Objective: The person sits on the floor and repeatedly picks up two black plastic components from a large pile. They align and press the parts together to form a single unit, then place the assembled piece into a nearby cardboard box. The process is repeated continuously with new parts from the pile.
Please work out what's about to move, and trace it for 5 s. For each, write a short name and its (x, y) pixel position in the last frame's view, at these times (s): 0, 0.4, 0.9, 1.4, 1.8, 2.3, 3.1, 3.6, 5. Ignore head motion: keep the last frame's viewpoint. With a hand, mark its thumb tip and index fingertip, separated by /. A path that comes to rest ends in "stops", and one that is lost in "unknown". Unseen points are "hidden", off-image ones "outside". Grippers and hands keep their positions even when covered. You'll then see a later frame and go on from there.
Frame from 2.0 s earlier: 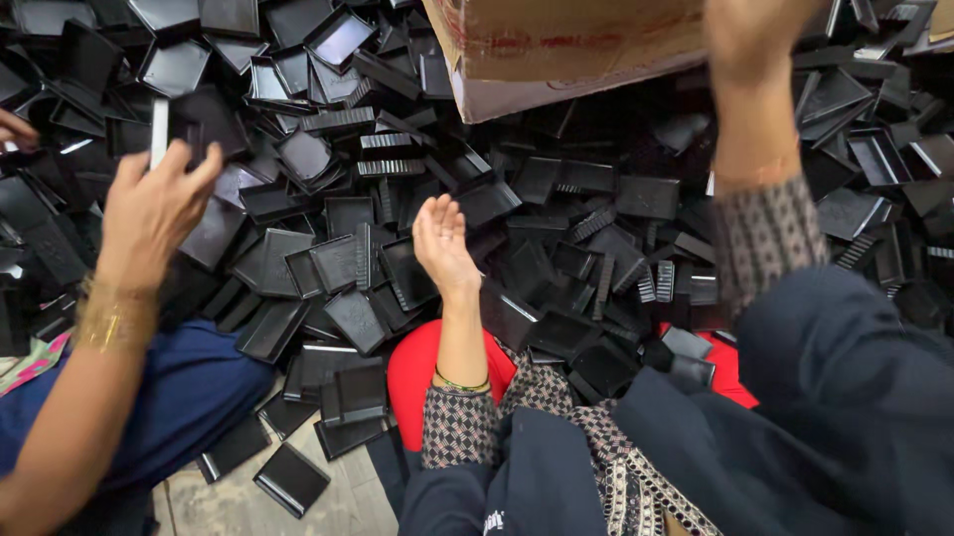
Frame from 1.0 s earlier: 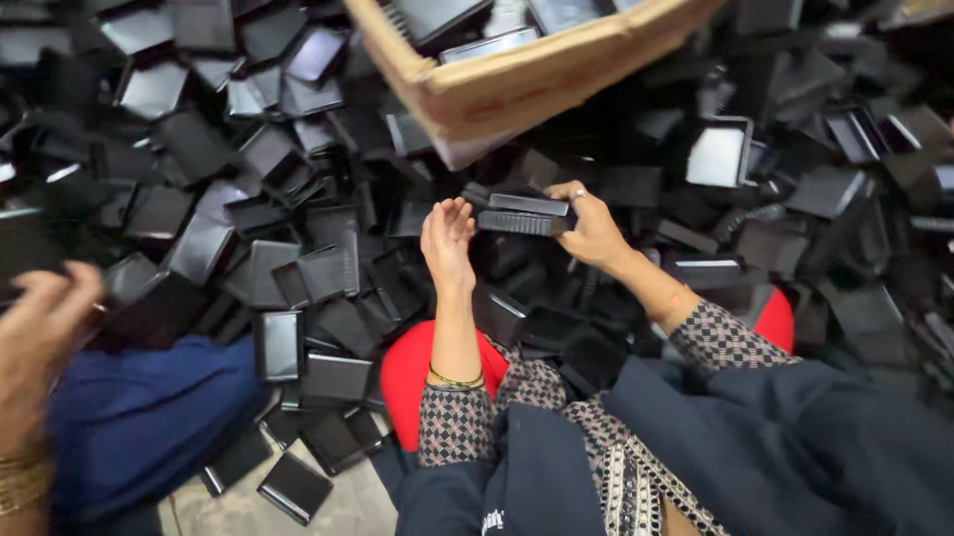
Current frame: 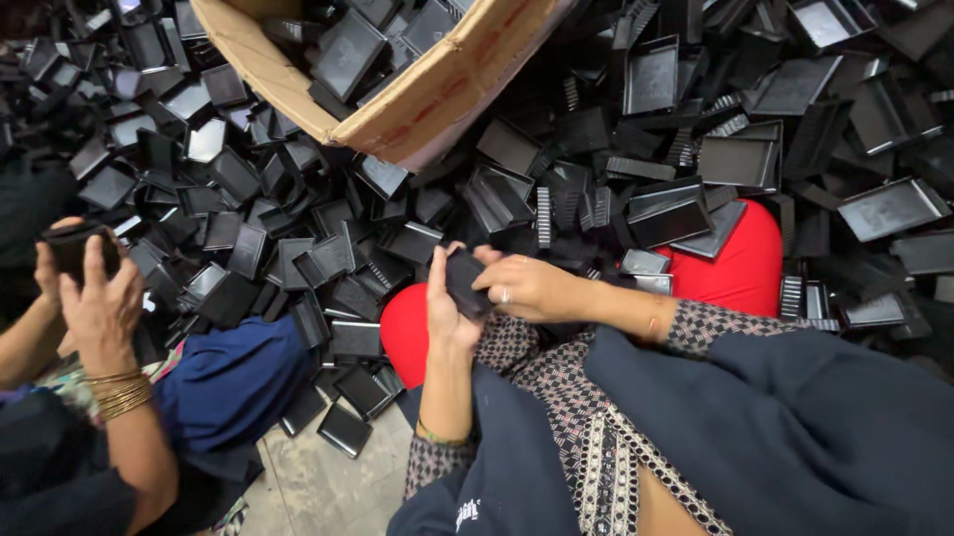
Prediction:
black plastic case half: (467, 283) (432, 301) (460, 287) (477, 279) (491, 276) hidden hidden hidden hidden
black plastic case half: hidden (497, 198) (470, 215) (488, 271) (492, 274) hidden hidden hidden hidden
black plastic case half: hidden hidden hidden hidden hidden (470, 264) (418, 313) (449, 305) hidden
left hand: (439, 256)/(452, 248) (384, 279)/(402, 272) (406, 264)/(433, 253) (427, 260)/(460, 238) (428, 269)/(467, 261) (402, 277)/(434, 258) (376, 294)/(390, 271) (387, 283)/(424, 259) (396, 273)/(423, 254)
right hand: (496, 298)/(496, 281) (522, 180)/(534, 164) (463, 244)/(477, 193) (498, 294)/(481, 262) (518, 312)/(507, 274) unknown

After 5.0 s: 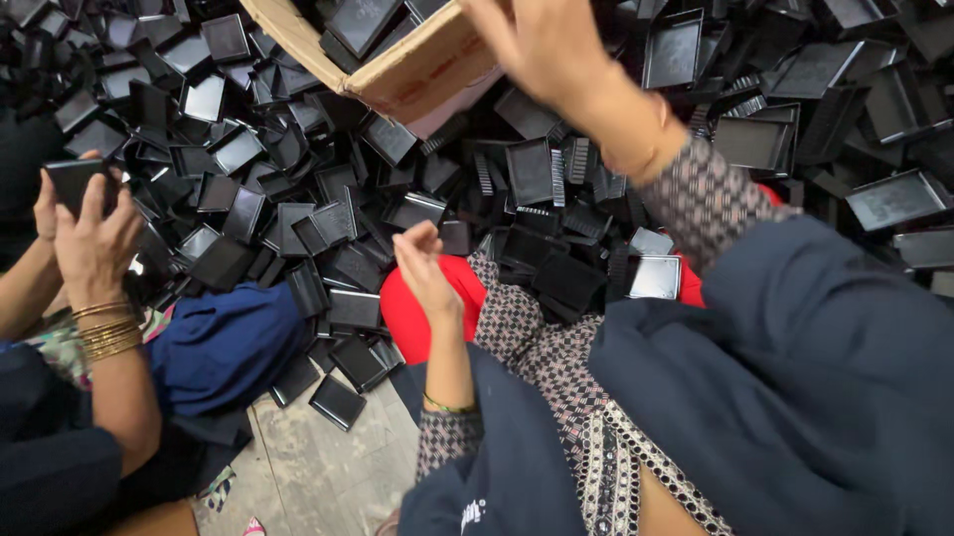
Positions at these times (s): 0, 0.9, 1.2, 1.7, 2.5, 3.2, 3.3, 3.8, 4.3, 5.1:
cardboard box: (395, 52) (395, 52) (395, 52) (395, 52) (395, 52) (395, 52) (395, 52) outside outside outside
black plastic case half: hidden (458, 265) (464, 288) (497, 242) (474, 265) outside outside hidden hidden hidden
black plastic case half: hidden (558, 279) (543, 222) (525, 241) (479, 263) outside outside hidden hidden hidden
left hand: (395, 240)/(423, 223) (441, 235)/(433, 220) (441, 249)/(440, 241) (452, 241)/(470, 213) (475, 250)/(442, 210) (464, 165)/(361, 144) (478, 143)/(378, 124) outside outside (431, 18)/outside
right hand: (485, 41)/(488, 20) (569, 278)/(570, 243) (556, 213)/(570, 198) (522, 274)/(520, 236) (501, 272)/(489, 242) outside outside outside outside (584, 106)/(550, 61)

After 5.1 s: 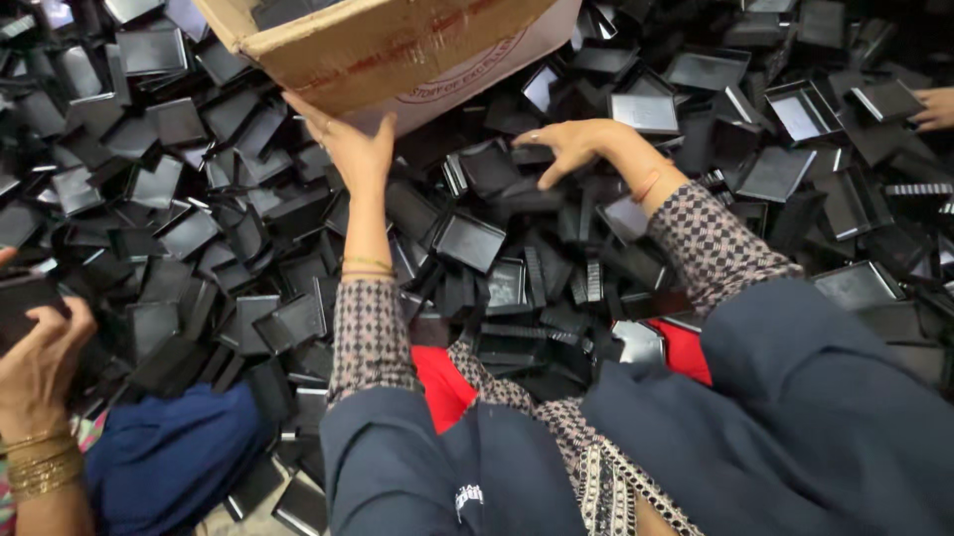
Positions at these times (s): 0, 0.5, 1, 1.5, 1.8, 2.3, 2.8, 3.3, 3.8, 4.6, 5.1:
cardboard box: (410, 52) (411, 142) stops
black plastic case half: hidden (466, 299) (423, 346) (463, 283) (469, 282) (465, 296) hidden hidden hidden hidden hidden
black plastic case half: hidden (463, 245) (455, 242) (470, 272) (473, 275) (466, 291) hidden hidden hidden hidden hidden
black plastic case half: hidden hidden hidden hidden hidden hidden hidden (437, 314) (424, 354) (456, 304) (467, 320)
black plastic case half: hidden hidden hidden hidden hidden hidden hidden hidden (452, 208) (463, 295) (470, 316)
left hand: (396, 114)/(286, 99) (436, 294)/(412, 256) (380, 318)/(387, 322) (451, 269)/(457, 261) (412, 273)/(452, 249) (391, 280)/(437, 281) (370, 305)/(405, 284) (403, 288)/(442, 279) (397, 322)/(394, 323) (394, 281)/(434, 256) (397, 290)/(440, 286)
right hand: (541, 191)/(509, 149) (486, 263)/(484, 254) (464, 265)/(474, 247) (490, 298)/(486, 257) (487, 307)/(478, 263) (496, 334)/(488, 294) unknown

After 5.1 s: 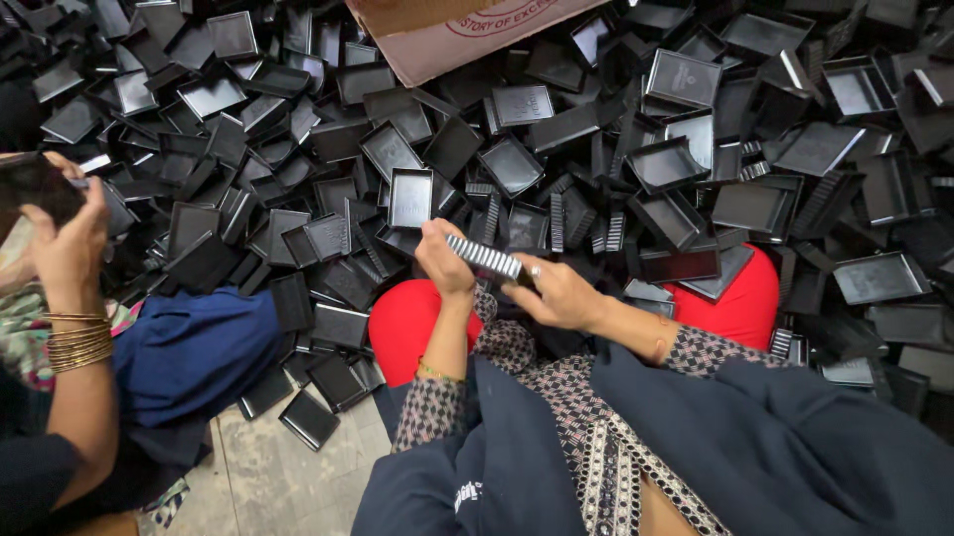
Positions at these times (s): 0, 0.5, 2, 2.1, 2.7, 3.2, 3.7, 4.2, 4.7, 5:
black plastic case half: hidden hidden (488, 255) (489, 256) (478, 208) hidden hidden hidden hidden hidden
black plastic case half: hidden hidden (501, 250) (501, 251) (483, 201) hidden hidden hidden hidden hidden
black plastic case half: hidden hidden (513, 166) (513, 166) (513, 166) (508, 166) (431, 273) (471, 245) (480, 244) (470, 246)
black plastic case half: hidden hidden (452, 147) (452, 147) (452, 147) (452, 147) (450, 145) (477, 237) (488, 238) (473, 241)
left hand: (421, 222)/(462, 228) (381, 242)/(411, 224) (427, 226)/(471, 206) (430, 225)/(474, 206) (458, 239)/(446, 201) (422, 247)/(428, 238) (406, 253)/(402, 232) (442, 219)/(465, 214) (430, 224)/(457, 195) (476, 231)/(451, 194)

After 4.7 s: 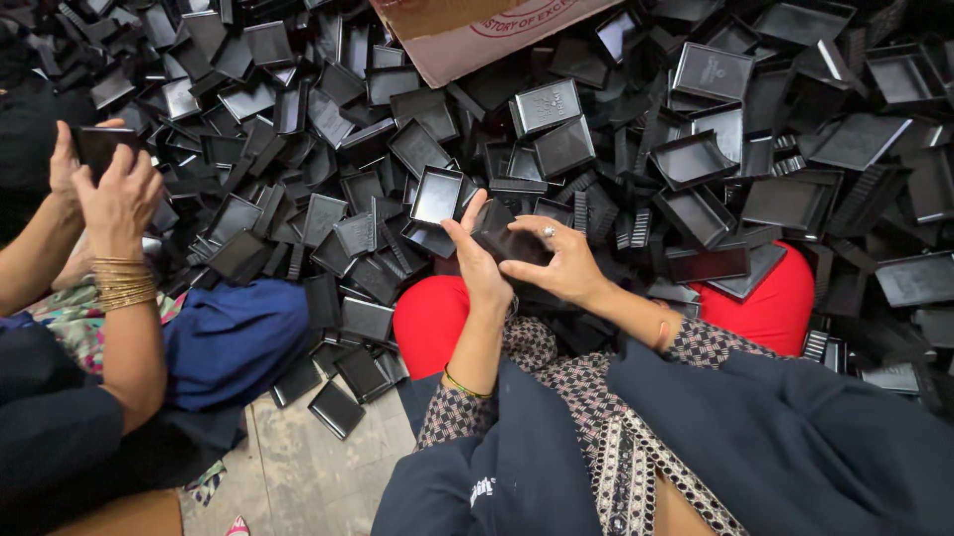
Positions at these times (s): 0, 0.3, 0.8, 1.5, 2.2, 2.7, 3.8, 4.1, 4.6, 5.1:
black plastic case half: hidden hidden hidden (446, 260) (514, 221) (503, 251) hidden hidden hidden hidden
black plastic case half: hidden hidden hidden (508, 235) (518, 215) (508, 247) hidden hidden hidden hidden
black plastic case half: hidden hidden hidden hidden hidden (517, 172) (524, 176) (515, 224) (467, 251) (459, 209)
left hand: (453, 221)/(480, 192) (498, 228)/(473, 191) (440, 243)/(440, 232) (394, 249)/(404, 201) (498, 206)/(510, 203) (436, 215)/(484, 198) (444, 235)/(463, 229) (494, 221)/(484, 211) (428, 221)/(444, 209) (426, 181)/(437, 173)
right hand: (509, 269)/(514, 229) (524, 251)/(514, 221) (533, 49)/(537, 27) (513, 204)/(515, 204) (536, 239)/(543, 197) (521, 283)/(515, 238) (533, 199)/(542, 179) (524, 258)/(526, 234) (543, 233)/(533, 219) (464, 109)/(459, 72)

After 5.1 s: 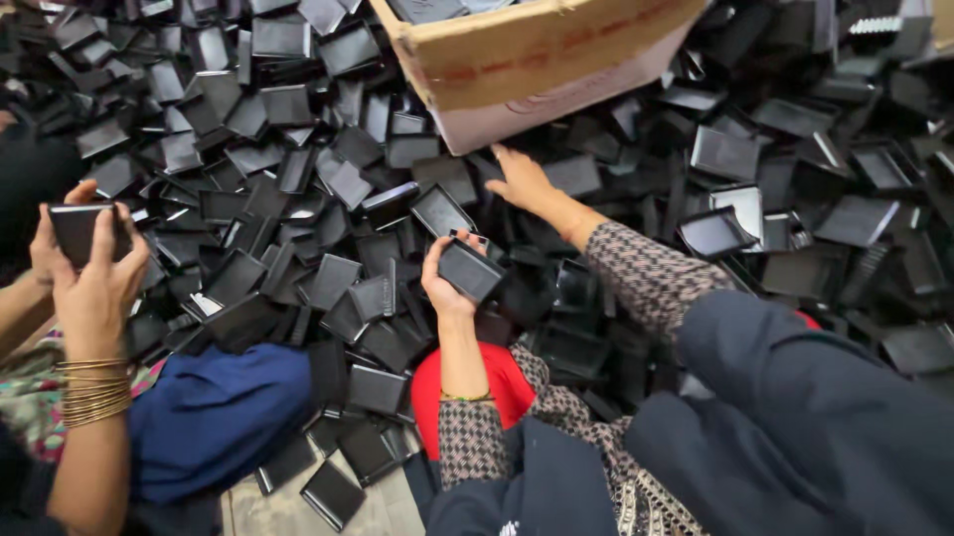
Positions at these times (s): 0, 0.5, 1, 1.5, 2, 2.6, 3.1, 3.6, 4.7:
black plastic case half: (470, 271) (510, 259) (512, 271) (514, 270) hidden hidden hidden hidden hidden
black plastic case half: hidden hidden hidden hidden hidden (535, 285) (499, 275) (505, 275) hidden
black plastic case half: hidden (555, 193) (555, 193) (555, 193) (555, 193) (555, 193) (540, 206) (511, 267) hidden
left hand: (437, 242)/(449, 235) (497, 245)/(504, 246) (463, 251)/(497, 229) (513, 254)/(496, 223) (451, 251)/(467, 239) (497, 248)/(536, 237) (446, 250)/(484, 230) (455, 254)/(488, 233) (446, 257)/(481, 248)
right hand: (481, 175)/(479, 141) (524, 273)/(535, 224) (519, 288)/(521, 249) (534, 278)/(525, 262) unknown

